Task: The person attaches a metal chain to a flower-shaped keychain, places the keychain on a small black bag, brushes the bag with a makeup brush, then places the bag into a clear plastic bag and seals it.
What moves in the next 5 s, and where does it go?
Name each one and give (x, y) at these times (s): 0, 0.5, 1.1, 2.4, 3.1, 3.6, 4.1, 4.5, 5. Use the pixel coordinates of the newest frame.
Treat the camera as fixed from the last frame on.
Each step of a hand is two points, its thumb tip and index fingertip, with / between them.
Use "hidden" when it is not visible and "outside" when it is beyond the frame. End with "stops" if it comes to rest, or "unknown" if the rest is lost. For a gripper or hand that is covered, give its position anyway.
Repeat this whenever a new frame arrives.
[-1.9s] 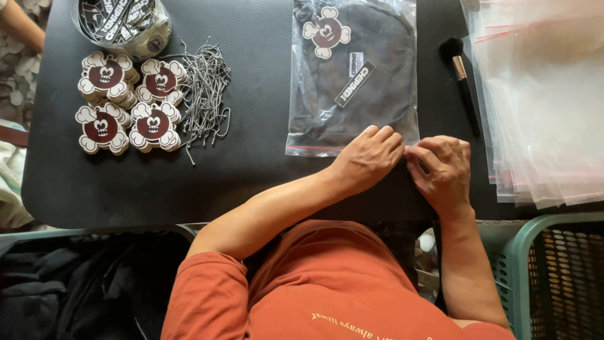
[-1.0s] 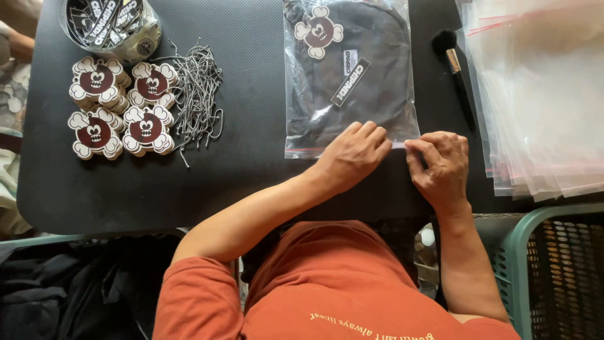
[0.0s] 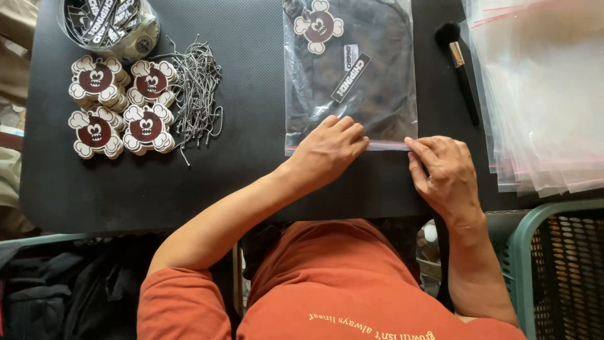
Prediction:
left hand: (361, 145)/(357, 146) (366, 142)/(363, 147) (365, 149)/(364, 151) (383, 149)/(383, 150) (382, 149)/(384, 149) (381, 149)/(380, 150) (366, 147)/(364, 151) stops
right hand: (412, 153)/(407, 142) (409, 153)/(405, 143) (410, 156)/(401, 145) (412, 158)/(399, 147) (410, 163)/(398, 147) (406, 165)/(395, 147) stops

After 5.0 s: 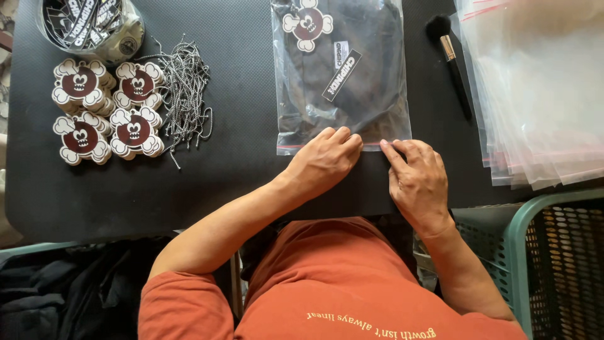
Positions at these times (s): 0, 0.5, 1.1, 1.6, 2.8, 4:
left hand: (354, 147)/(353, 150) (355, 148)/(354, 151) (354, 148)/(354, 151) (352, 148)/(355, 149) (356, 153)/(358, 152) (343, 155)/(346, 150)

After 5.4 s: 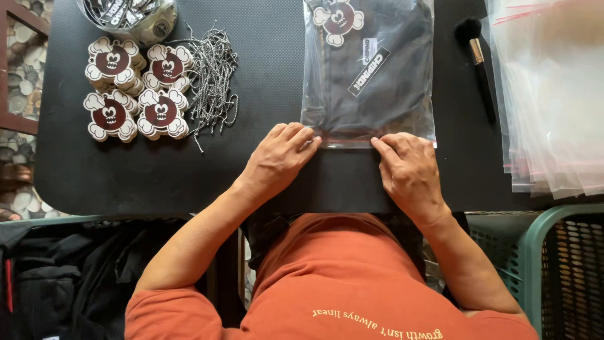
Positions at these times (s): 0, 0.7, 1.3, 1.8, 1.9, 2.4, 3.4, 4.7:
left hand: (310, 142)/(315, 145) (326, 143)/(332, 140) (359, 141)/(359, 144) (360, 142)/(360, 147) (360, 141)/(360, 147) (362, 142)/(358, 146) (360, 144)/(360, 149) (367, 152)/(357, 151)
right hand: (384, 154)/(372, 141) (385, 154)/(374, 143) (385, 153)/(379, 143) (386, 153)/(379, 142) (386, 152)/(380, 142) (387, 152)/(381, 143) (388, 155)/(379, 141) (415, 131)/(434, 123)

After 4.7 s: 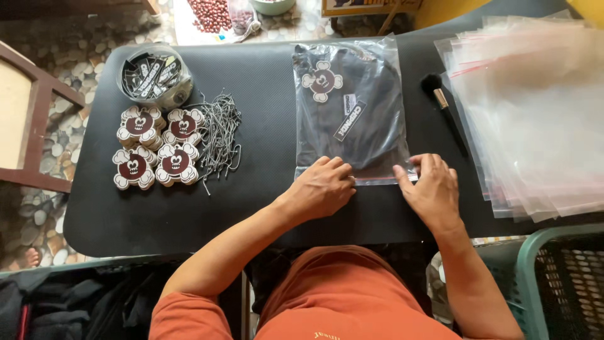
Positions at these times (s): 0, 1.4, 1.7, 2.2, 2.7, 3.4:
clear zip bag with black fabric item and tag inside: (349, 112) (325, 171) (309, 152) (325, 148) (326, 151) (324, 159)
left hand: (352, 189)/(344, 188) (320, 101)/(309, 108) (280, 84)/(282, 85) (281, 72)/(272, 67) (349, 69)/(342, 69) (340, 74)/(333, 75)
right hand: (395, 169)/(412, 161) (316, 67)/(314, 51) (346, 60)/(353, 44) (366, 72)/(375, 61) (355, 73)/(370, 57) (360, 72)/(357, 74)

